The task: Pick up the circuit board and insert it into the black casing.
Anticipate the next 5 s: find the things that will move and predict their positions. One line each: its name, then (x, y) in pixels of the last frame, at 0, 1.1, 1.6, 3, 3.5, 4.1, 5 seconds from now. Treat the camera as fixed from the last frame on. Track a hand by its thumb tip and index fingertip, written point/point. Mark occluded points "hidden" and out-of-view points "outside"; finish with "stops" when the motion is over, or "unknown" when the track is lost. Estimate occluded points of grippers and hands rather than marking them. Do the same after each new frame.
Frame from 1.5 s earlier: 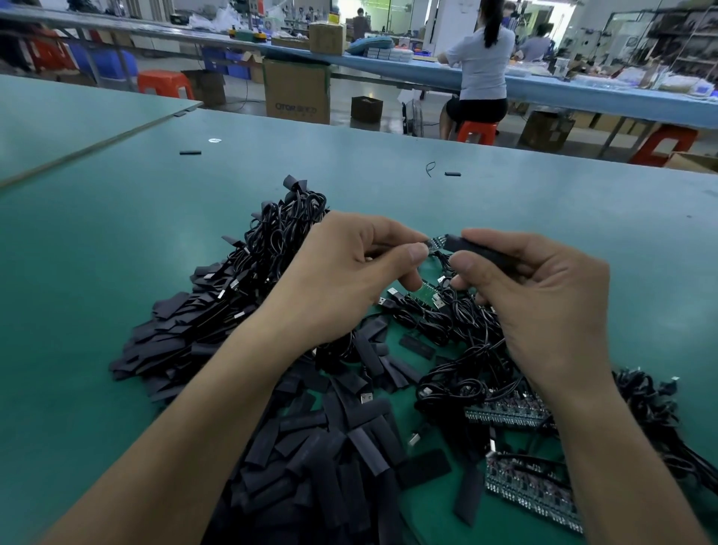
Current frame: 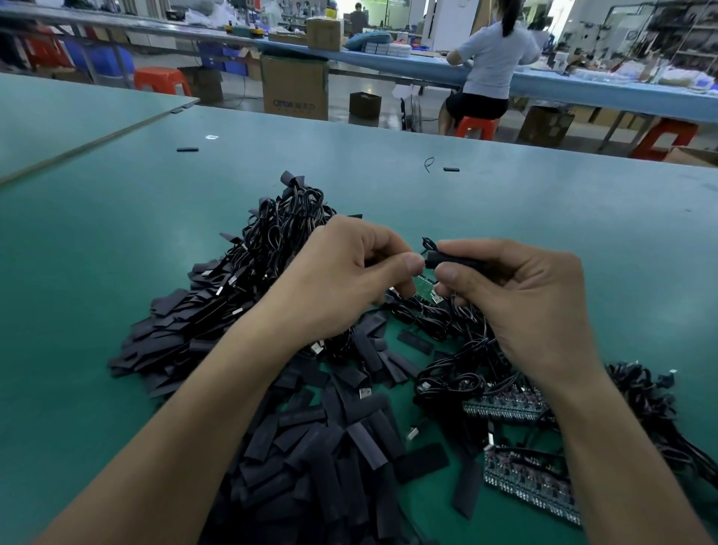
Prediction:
black casing sleeve: (458, 263) (466, 233) (365, 174) hidden hidden hidden hidden
small circuit board with cable: (425, 260) (440, 252) (345, 178) hidden hidden hidden hidden
small circuit board with cable: hidden hidden hidden (390, 223) (422, 246) (424, 243) (325, 154)
small circuit board with cable: hidden hidden hidden (402, 226) (436, 247) (440, 249) (391, 261)
left hand: (416, 259)/(416, 279) (437, 277)/(432, 278) (336, 186)/(337, 205) (396, 259)/(407, 254) (437, 261)/(422, 254) (435, 263)/(431, 262) (316, 160)/(341, 140)
right hand: (439, 266)/(441, 240) (481, 224)/(488, 211) (496, 263)/(490, 259) (403, 271)/(413, 254) (424, 262)/(438, 253) (444, 270)/(426, 262) (431, 311)/(432, 308)

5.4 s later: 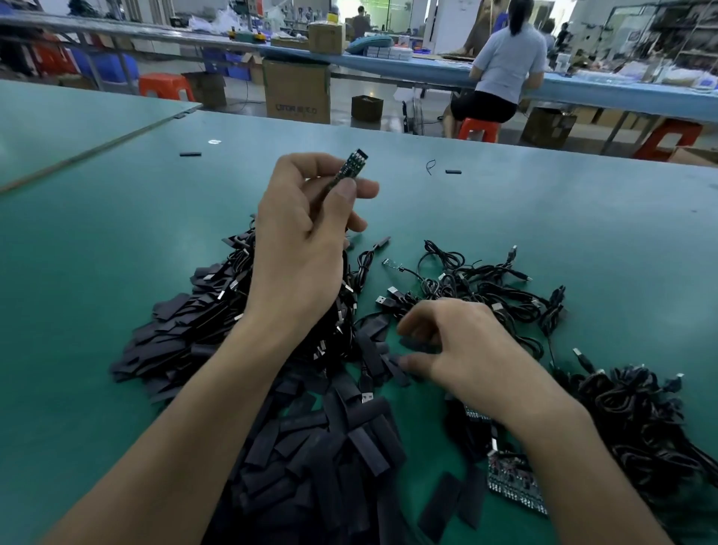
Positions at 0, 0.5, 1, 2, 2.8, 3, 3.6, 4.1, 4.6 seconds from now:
small circuit board with cable: (351, 166) (353, 154) (346, 152) (362, 166) (412, 220) (418, 228) (431, 239) (433, 245) (430, 266)
black casing sleeve: hidden hidden hidden (361, 349) (424, 256) (432, 267) (488, 251) (479, 255) (471, 273)
left hand: (341, 181)/(345, 169) (332, 164)/(336, 149) (319, 154)/(323, 133) (337, 184)/(338, 157) (399, 237)/(405, 216) (405, 244)/(406, 227) (409, 247)/(414, 239) (413, 253)/(418, 248) (422, 273)/(417, 259)
right hand: (393, 359)/(395, 334) (316, 407)/(318, 384) (283, 387)/(295, 376) (357, 347)/(368, 349) (420, 274)/(425, 244) (406, 272)/(418, 242) (460, 242)/(472, 228) (455, 251)/(467, 224) (446, 277)/(444, 250)

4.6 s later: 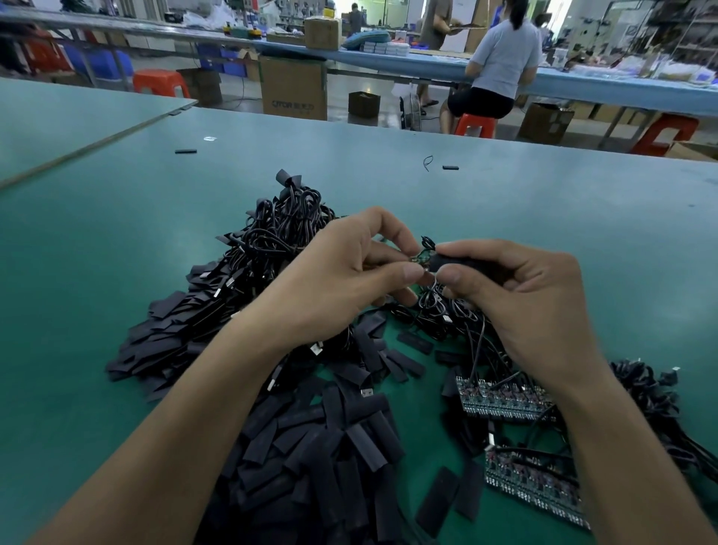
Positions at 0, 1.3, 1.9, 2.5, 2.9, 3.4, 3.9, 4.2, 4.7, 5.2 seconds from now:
small circuit board with cable: (424, 261) (423, 265) (425, 252) (423, 251) (468, 234) (308, 166) hidden hidden hidden hidden
black casing sleeve: (466, 267) (459, 267) (453, 237) (444, 233) (502, 217) (311, 150) hidden hidden hidden hidden
small circuit board with cable: (384, 260) (384, 260) (384, 260) (384, 260) (384, 260) (384, 260) (384, 260) (384, 260) (390, 259) (269, 174)
left hand: (417, 268)/(412, 254) (415, 264)/(409, 281) (414, 260)/(415, 276) (410, 256)/(417, 270) (416, 332)/(410, 316) (309, 179)/(309, 190) (298, 213)/(280, 206) (301, 189)/(287, 170) (330, 197)/(330, 206) (346, 167)/(363, 215)
right hand: (441, 272)/(438, 245) (443, 270)/(442, 246) (449, 238)/(481, 200) (446, 233)/(466, 195) (507, 212)/(528, 200) (447, 254)/(456, 223) (437, 299)/(417, 282) (448, 298)/(434, 267) (418, 299)/(417, 281) (377, 287)/(363, 256)

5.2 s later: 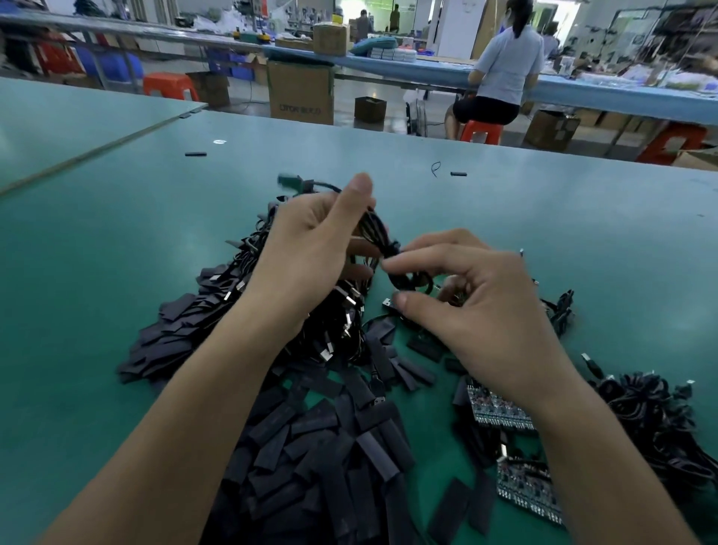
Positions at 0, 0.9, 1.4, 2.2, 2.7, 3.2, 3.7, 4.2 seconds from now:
small circuit board with cable: (292, 182) (382, 177) (386, 195) (392, 223) (405, 240) (418, 250) (423, 254) (425, 276)
black casing sleeve: hidden hidden (382, 340) (437, 275) (449, 263) (471, 262) (467, 263) (457, 284)
left hand: (365, 175)/(379, 223) (358, 171)/(356, 201) (370, 189)/(370, 203) (379, 221)/(382, 222) (388, 233)/(393, 239) (398, 242)/(401, 253) (407, 247)/(408, 260) (417, 272)/(406, 270)
right hand: (392, 295)/(381, 264) (376, 426)/(378, 400) (386, 348)/(399, 345) (417, 283)/(416, 249) (426, 270)/(437, 247) (448, 256)/(454, 245) (441, 262)/(453, 240) (424, 287)/(420, 259)

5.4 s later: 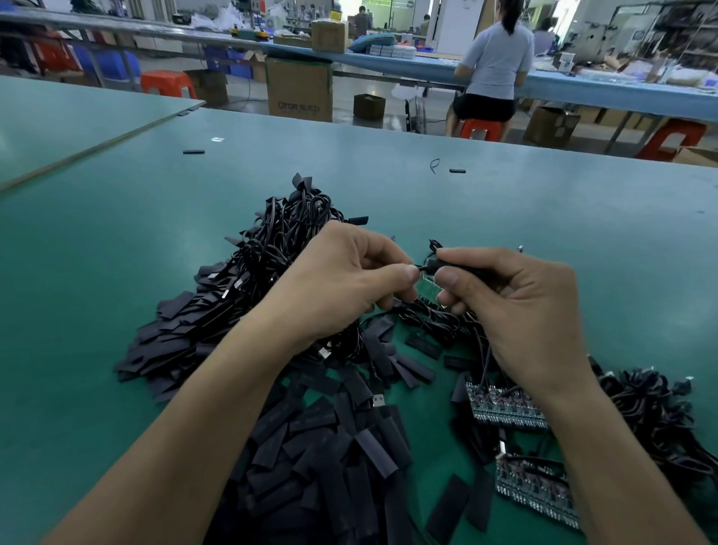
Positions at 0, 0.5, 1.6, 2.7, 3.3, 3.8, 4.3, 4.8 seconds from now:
small circuit board with cable: (426, 267) (426, 271) (433, 252) (328, 178) hidden hidden hidden hidden
black casing sleeve: (460, 270) (453, 255) (458, 231) hidden hidden hidden hidden hidden
green circuit board panel with cables: (427, 290) (427, 290) (427, 290) (427, 290) (427, 290) (427, 290) (428, 277) (429, 267)
left hand: (414, 272)/(413, 286) (417, 275)/(418, 295) (428, 259)/(432, 277) (354, 186)/(324, 167) (296, 224)/(298, 208) (356, 207)/(362, 192) (386, 230)/(381, 230) (382, 231)/(377, 234)
right hand: (435, 270)/(438, 252) (440, 256)/(473, 213) (443, 244)/(474, 184) (536, 219)/(545, 182) (529, 244)/(523, 229) (444, 302)/(429, 306) (424, 291)/(407, 267) (419, 261)/(416, 249)

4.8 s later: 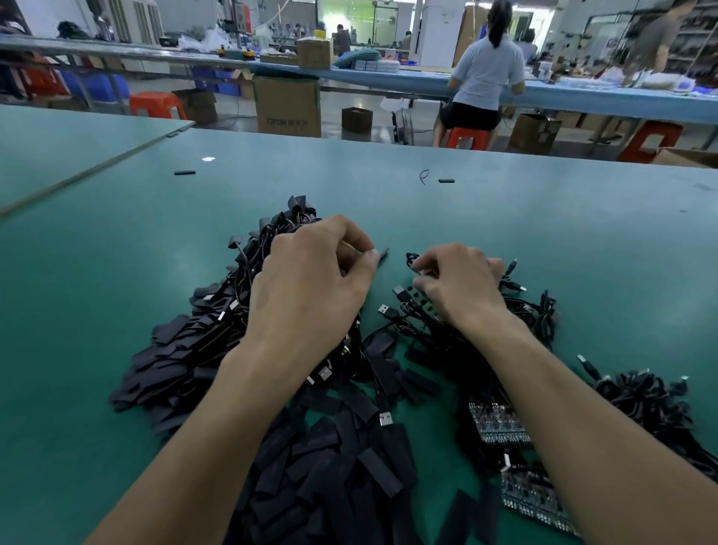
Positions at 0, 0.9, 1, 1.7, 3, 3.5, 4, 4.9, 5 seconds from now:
green circuit board panel with cables: (424, 279) (415, 248) (419, 243) (404, 231) (454, 258) (453, 262) (463, 259) (485, 308) (485, 308)
small circuit board with cable: hidden hidden hidden hidden (411, 259) (412, 261) (397, 247) (339, 183) (342, 182)
left hand: (377, 247)/(372, 250) (404, 259)/(400, 272) (402, 254)/(403, 256) (396, 245)/(383, 244) (421, 252)/(407, 262) (422, 267)/(410, 271) (407, 242)/(407, 253) (324, 200)/(322, 161) (328, 198)/(333, 189)
right hand: (414, 272)/(411, 260) (416, 232)/(424, 216) (417, 242)/(417, 252) (420, 246)/(433, 217) (424, 266)/(431, 246) (429, 268)/(410, 254) (435, 262)/(433, 251) (274, 431)/(249, 413) (273, 431)/(250, 410)

